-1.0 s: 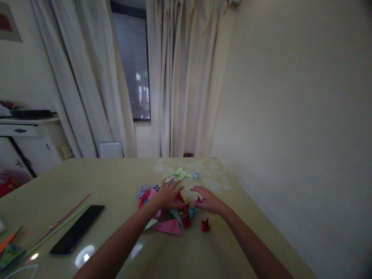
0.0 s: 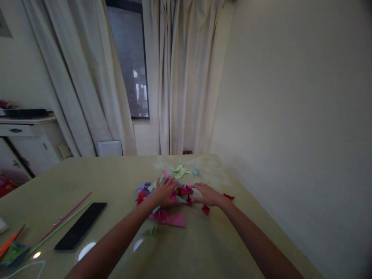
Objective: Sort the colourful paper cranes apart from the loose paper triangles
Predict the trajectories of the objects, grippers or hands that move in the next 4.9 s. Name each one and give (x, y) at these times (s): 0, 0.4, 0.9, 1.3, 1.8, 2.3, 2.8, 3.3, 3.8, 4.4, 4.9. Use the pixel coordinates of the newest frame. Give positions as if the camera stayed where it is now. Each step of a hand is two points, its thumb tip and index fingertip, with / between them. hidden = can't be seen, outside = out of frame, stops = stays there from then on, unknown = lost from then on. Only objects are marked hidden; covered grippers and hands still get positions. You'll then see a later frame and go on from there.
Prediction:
pink paper triangle: (176, 220) (176, 220) (176, 220) (176, 220) (176, 220) (176, 220) (176, 220) (185, 205) (194, 191) stops
red paper triangle: hidden hidden hidden hidden hidden hidden hidden (157, 198) (143, 217) stops
yellow paper crane: hidden hidden hidden hidden hidden hidden hidden hidden (166, 221) (190, 226) (190, 226)
large red paper crane: (141, 197) (134, 199) (130, 206) (126, 209) (112, 206) stops
left hand: (179, 204)/(179, 183) (156, 214)/(153, 196) (180, 226)/(187, 200) (159, 205)/(160, 193) (174, 235)/(180, 211) (161, 194)/(160, 188) (165, 211)/(169, 190) (159, 199)/(157, 188) (163, 229)/(164, 207) (165, 202)/(166, 186) (196, 241)/(207, 230)
right hand: (191, 202)/(188, 187) (178, 196)/(181, 182) (177, 189)/(174, 190) (186, 209)/(186, 185) (167, 194)/(160, 186) (210, 189)/(214, 182) (168, 187)/(166, 188) (180, 224)/(177, 196) (165, 189)/(160, 183) (196, 174)/(199, 169) unknown

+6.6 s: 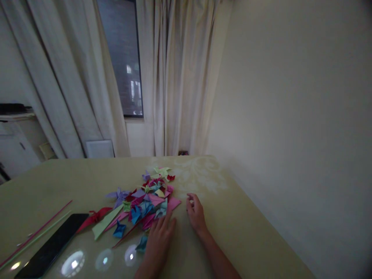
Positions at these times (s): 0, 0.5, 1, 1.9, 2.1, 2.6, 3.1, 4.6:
pink paper triangle: (174, 204) (174, 204) (174, 204) (179, 215) (179, 215) (182, 231) (189, 259) outside
light blue paper crane: (162, 208) (162, 208) (185, 199) (205, 195) stops
teal folded paper star: (142, 244) (111, 271) stops
left hand: (164, 230)/(176, 220) (158, 222)/(166, 215) (168, 222)/(169, 208) (158, 226)/(168, 224) (158, 225)/(168, 223) (172, 226)/(174, 227) (157, 204)/(163, 199) (178, 243)/(183, 245)
right hand: (188, 198)/(187, 193) (179, 207)/(176, 207) (187, 201)/(184, 201) (207, 194)/(206, 195) (205, 196)/(203, 194) (183, 244)/(181, 220) outside/(192, 247) outside/(195, 256)

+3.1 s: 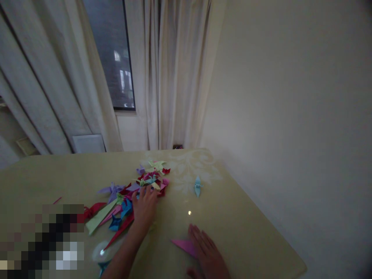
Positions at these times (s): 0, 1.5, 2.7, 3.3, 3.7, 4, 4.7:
pink paper triangle: (185, 246) (201, 271) stops
pink paper triangle: hidden (189, 251) (193, 261) stops
yellow paper crane: (156, 186) (156, 186) (156, 186) hidden hidden hidden (191, 202)
left hand: (153, 197)/(158, 192) (174, 232)/(179, 233) (166, 200)/(172, 197) (152, 189)/(158, 187) (154, 185)/(159, 183) unknown
right hand: (186, 275)/(188, 235) (200, 271)/(192, 243) (183, 213)/(180, 209) (189, 209)/(180, 204) (192, 213)/(180, 202) (191, 211)/(182, 200) (196, 199)/(194, 199)

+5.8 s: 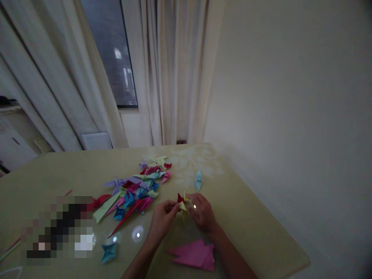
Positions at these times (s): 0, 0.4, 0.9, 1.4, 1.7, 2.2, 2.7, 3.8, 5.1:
yellow paper crane: (183, 206) (196, 195) (196, 196) (194, 199) stops
light green paper crane: (153, 194) (153, 194) (166, 201) (180, 208) (182, 210) (184, 208) (202, 192) (202, 200) (201, 200)
magenta paper crane: (145, 205) (145, 205) (145, 205) (145, 205) (145, 205) (145, 205) (141, 209) (158, 207) (214, 185)
left hand: (181, 204)/(180, 207) (166, 200)/(167, 192) (166, 205)/(168, 198) (179, 217)/(187, 216) (178, 217)/(185, 220) (179, 219)/(186, 218) (160, 206)/(164, 199) (158, 203)/(160, 201) (147, 201)/(150, 195)
right hand: (188, 205)/(184, 197) (193, 195)/(195, 191) (196, 190)/(197, 192) (198, 189)/(198, 192) (192, 204)/(189, 200) (184, 212)/(181, 200) (204, 189)/(202, 187) (201, 192)/(199, 193) (213, 183)/(213, 180)

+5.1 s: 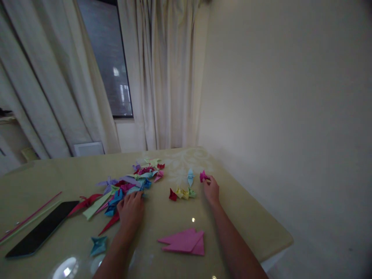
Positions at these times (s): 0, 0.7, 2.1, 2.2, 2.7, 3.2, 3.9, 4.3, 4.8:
red paper triangle: (112, 222) (112, 222) (112, 222) (112, 222) (112, 227) (141, 207) (165, 208) (183, 204) (184, 241)
light blue paper triangle: (134, 191) (134, 191) (134, 191) (134, 191) (134, 191) (134, 191) (134, 191) (134, 191) (140, 195)
bright blue paper crane: hidden (165, 193) (192, 175) (199, 175) (200, 178) (194, 180) stops
left hand: (139, 197)/(142, 192) (164, 199)/(165, 189) (144, 197)/(146, 189) (135, 200)/(136, 193) (135, 201)/(138, 196) (143, 203)/(140, 199) (168, 196)/(166, 190) (174, 208)/(170, 220) (147, 199)/(143, 196)
right hand: (204, 177)/(204, 175) (176, 192)/(175, 186) (191, 179)/(191, 179) (198, 177)/(199, 176) (198, 182)/(199, 182) (197, 180)/(200, 179) (169, 200)/(171, 197) (189, 179)/(187, 185) (186, 181)/(185, 187)

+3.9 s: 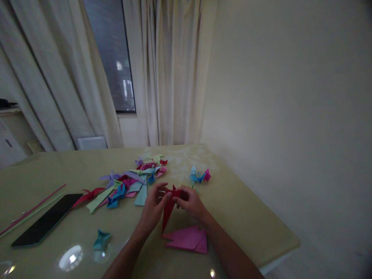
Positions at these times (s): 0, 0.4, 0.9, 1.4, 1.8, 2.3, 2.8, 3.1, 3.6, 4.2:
red paper triangle: (169, 206) (188, 203) (190, 242) stops
light blue paper triangle: (141, 196) (141, 196) (144, 191) (167, 190) (183, 185) (182, 208) (186, 226) (186, 233) stops
purple paper triangle: (133, 175) (133, 175) (133, 175) (133, 175) (133, 175) (133, 175) (133, 175) (133, 175) (131, 175) (152, 184)
left hand: (171, 193)/(169, 187) (178, 206)/(173, 217) (149, 195)/(146, 192) (162, 191)/(161, 188) (173, 196)/(172, 187) (177, 209)/(172, 214) (180, 217)/(181, 220) (169, 206)/(172, 204) (145, 193)/(149, 181) (147, 192)/(149, 189)
right hand: (173, 197)/(174, 194) (193, 177)/(191, 183) (190, 179)/(189, 185) (173, 199)/(174, 185) (180, 190)/(178, 196) (187, 194)/(190, 194) (187, 194)/(192, 196) (179, 203)/(182, 202) (173, 204)/(177, 205) (172, 201)/(176, 203)

